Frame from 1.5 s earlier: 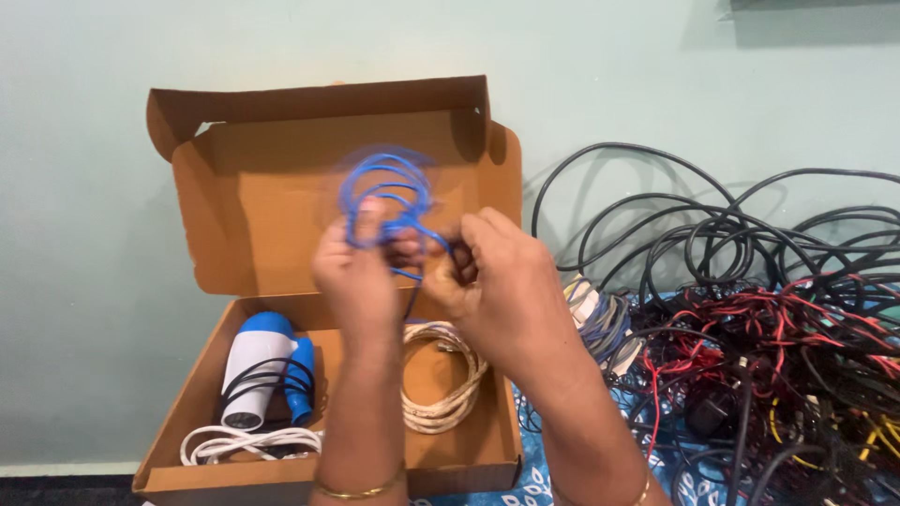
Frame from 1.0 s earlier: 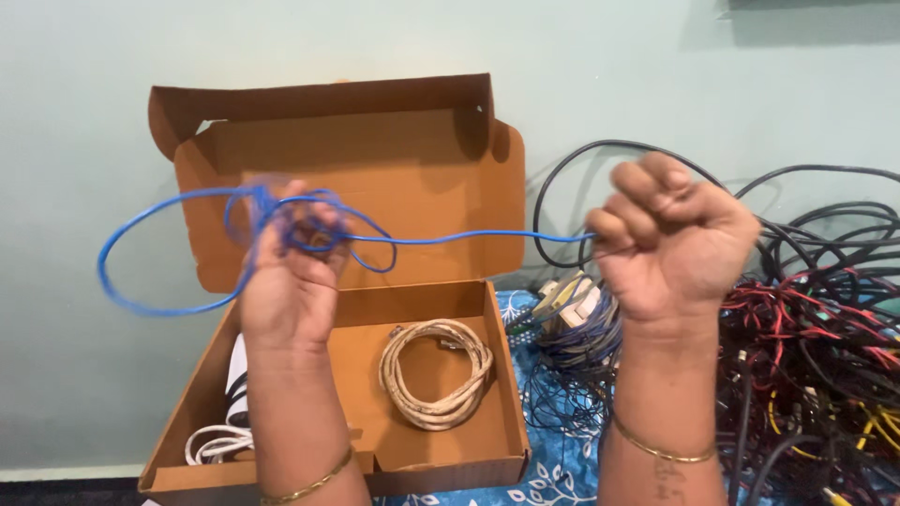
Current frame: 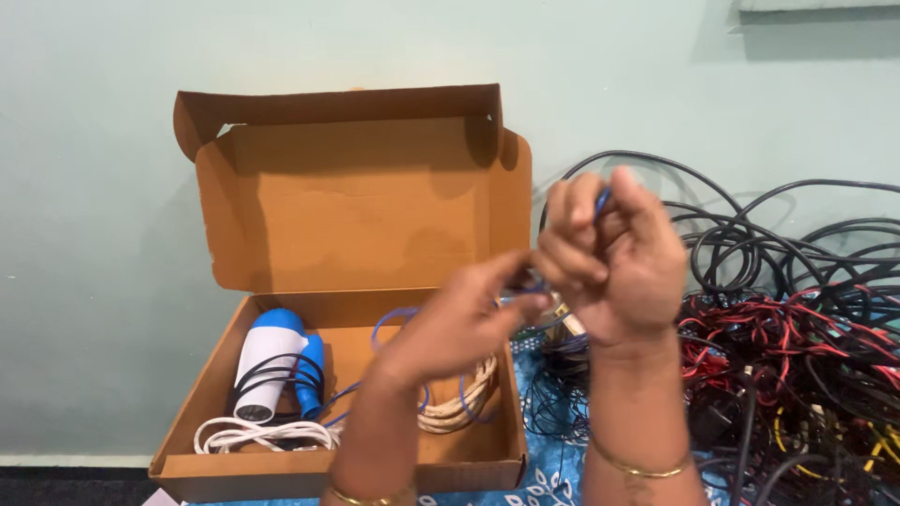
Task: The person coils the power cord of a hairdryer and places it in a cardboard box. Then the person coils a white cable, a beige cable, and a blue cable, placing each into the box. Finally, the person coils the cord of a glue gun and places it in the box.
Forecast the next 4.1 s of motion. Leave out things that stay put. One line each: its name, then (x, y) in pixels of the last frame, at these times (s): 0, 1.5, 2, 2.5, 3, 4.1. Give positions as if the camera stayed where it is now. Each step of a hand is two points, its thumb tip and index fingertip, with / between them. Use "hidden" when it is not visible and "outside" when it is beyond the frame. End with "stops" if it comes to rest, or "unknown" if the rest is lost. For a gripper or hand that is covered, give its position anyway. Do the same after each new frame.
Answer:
blue cable: (408, 320) (526, 255) (509, 251) (610, 184) (583, 207) (543, 206)
left hand: (541, 307)/(550, 255) (485, 296)/(487, 283) (449, 261)/(451, 255) (460, 295)/(456, 269) (387, 276)/(384, 269) (548, 279)/(548, 274)
right hand: (624, 179)/(574, 219) (579, 198)/(594, 149) (585, 238)/(539, 272) (550, 218)/(571, 159) (651, 206)/(598, 197) (570, 222)/(513, 199)

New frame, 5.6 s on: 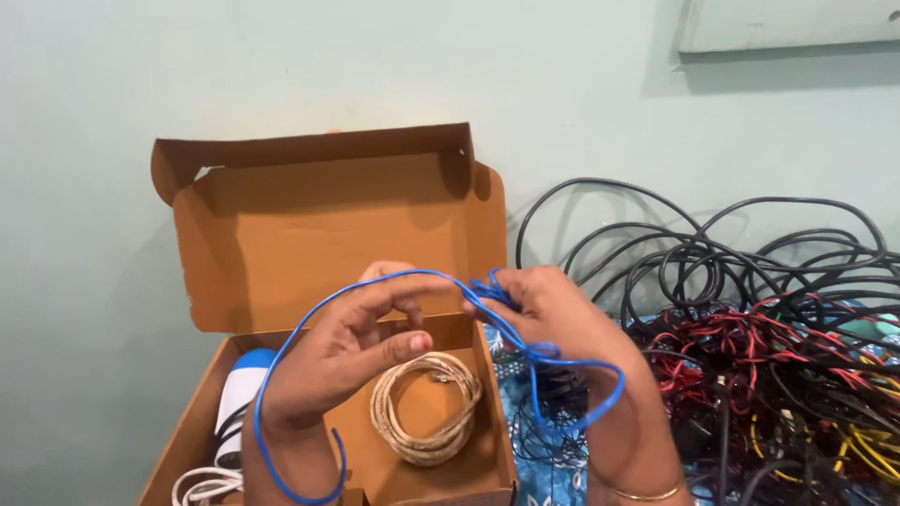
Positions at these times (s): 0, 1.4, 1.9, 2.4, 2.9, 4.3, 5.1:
blue cable: (492, 298) (501, 291) (580, 220) (430, 349) (602, 215) (582, 205) (506, 243)
left hand: (419, 333)/(440, 281) (578, 391)/(553, 277) (482, 318)/(490, 308) (445, 338)/(446, 328) (404, 314)/(416, 319) (438, 310)/(429, 333) (466, 283)/(460, 269)
right hand: (471, 308)/(472, 311) (535, 242)/(511, 281) (644, 192)/(591, 188) (451, 317)/(466, 380) (649, 201)/(648, 186) (595, 206)/(556, 196) (553, 211)/(517, 229)

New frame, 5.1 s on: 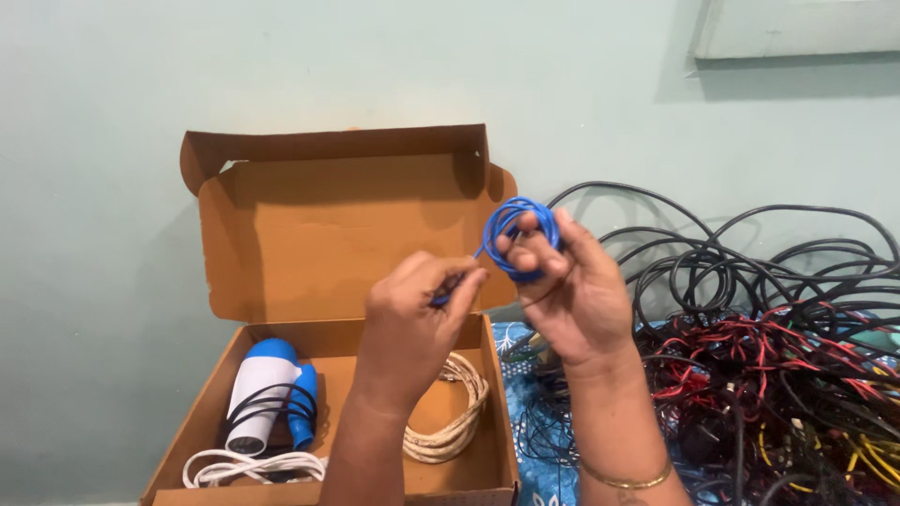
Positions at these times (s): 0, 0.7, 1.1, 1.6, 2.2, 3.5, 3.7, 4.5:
blue cable: (520, 239) (495, 284) (470, 280) (450, 273) (462, 289) (484, 312) (464, 303) (433, 277)
left hand: (480, 278)/(475, 264) (457, 278)/(463, 277) (436, 250)/(461, 262) (423, 246)/(447, 260) (447, 254)/(447, 240) (504, 294)/(494, 292) (459, 281)/(461, 270) (403, 246)/(432, 250)
right hand: (569, 208)/(532, 225) (530, 249)/(509, 304) (473, 273)/(466, 334) (442, 301)/(438, 320) (462, 299)/(466, 294) (481, 273)/(468, 270) (471, 280)/(458, 294) (456, 284)/(459, 253)

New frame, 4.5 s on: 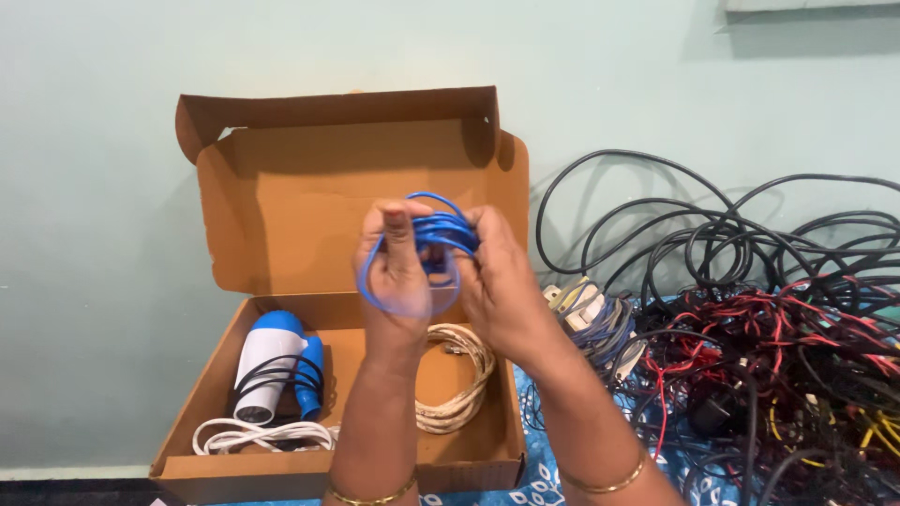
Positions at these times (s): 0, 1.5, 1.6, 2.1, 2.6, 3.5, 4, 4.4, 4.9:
blue cable: (429, 246) (379, 219) (411, 226) (446, 231) (470, 238) (455, 230) (472, 240) (485, 247) (459, 252)
left hand: (397, 212)/(428, 218) (331, 217)/(353, 216) (367, 211)/(387, 213) (420, 209)/(437, 215) (450, 217)/(468, 225) (431, 208)/(440, 227) (449, 221)/(455, 229) (466, 225)/(459, 227) (450, 226)/(443, 227)
right hand: (453, 255)/(456, 223) (471, 216)/(467, 208) (465, 227)/(463, 218) (490, 234)/(492, 195) (484, 263)/(503, 221) (539, 192)/(528, 179) (466, 239)/(459, 220) (505, 265)/(480, 216) (492, 219)/(463, 232)

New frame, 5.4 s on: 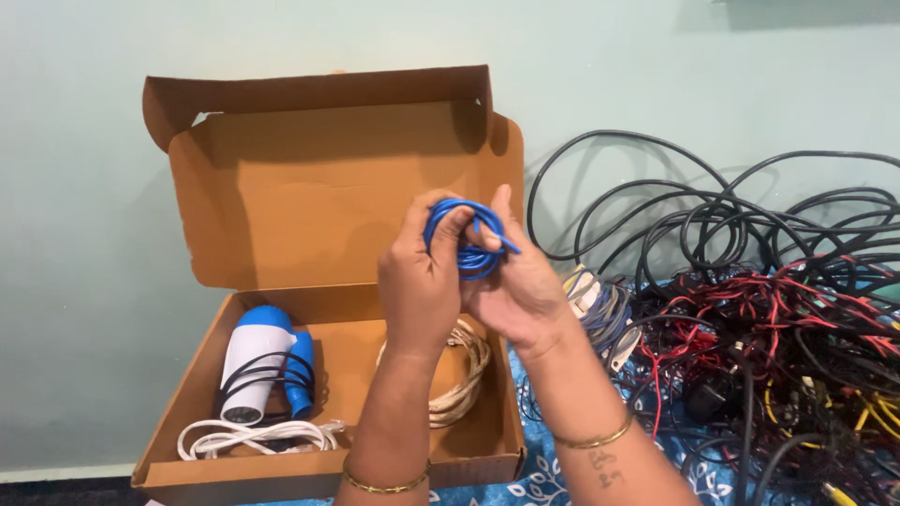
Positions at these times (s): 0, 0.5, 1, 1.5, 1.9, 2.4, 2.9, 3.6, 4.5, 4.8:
blue cable: (465, 238) (394, 265) (291, 330) (330, 339) (325, 344) (339, 347) stops
red and black twisted wire: (745, 302) (745, 302) (745, 302) (745, 302) (745, 302) (745, 302) (745, 302) outside (737, 124) (673, 128)
left hand: (456, 208)/(452, 198) (397, 237)/(395, 236) (269, 336)/(244, 303) (284, 379)/(278, 336) (312, 374)/(309, 316) (515, 307)/(495, 230) (783, 269)/(773, 192) (892, 300)/(860, 233) (593, 53)/(628, 41) (577, 22)/(594, 13)
right hand: (509, 194)/(494, 245) (410, 264)/(399, 265) (308, 322)/(315, 319) (345, 343)/(361, 331) (347, 359)/(341, 312) (533, 319)/(514, 247) (863, 247)/(835, 196) outside/(896, 272) outside (759, 308)/(749, 231)

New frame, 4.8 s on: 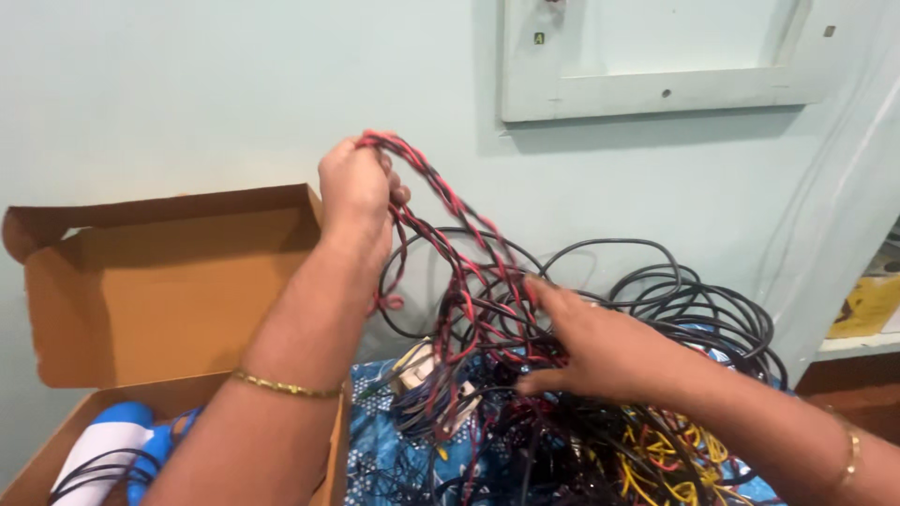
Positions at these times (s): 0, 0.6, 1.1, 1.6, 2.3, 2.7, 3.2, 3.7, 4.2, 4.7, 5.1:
red and black twisted wire: (429, 225) (647, 263) (625, 245) (646, 180) (436, 223) (497, 239) (544, 361) (529, 362) (502, 407) stops
teal glue gun with black cord: (687, 345) (687, 345) (713, 334) (749, 320) (738, 300) (733, 290) (681, 352) (678, 345) (654, 333) (623, 317) (726, 228)
left hand: (377, 147)/(388, 142) (613, 403)/(622, 188) (672, 249)/(645, 235) (611, 205)/(610, 196) (384, 164)/(390, 169) (487, 231)/(473, 228) (642, 282)/(621, 250) (560, 253)/(563, 249) (485, 38)/(481, 36) (550, 110)/(524, 80) (581, 234)/(586, 257)
right hand: (533, 360)/(535, 297) (680, 242)/(662, 209) (726, 352)/(684, 310) (859, 147)/(870, 101) (674, 326)/(629, 301) (750, 125)/(735, 131) (647, 260)/(636, 236) (669, 298)/(656, 297) (747, 22)/outside (556, 169)/(564, 227) outside/(771, 83)

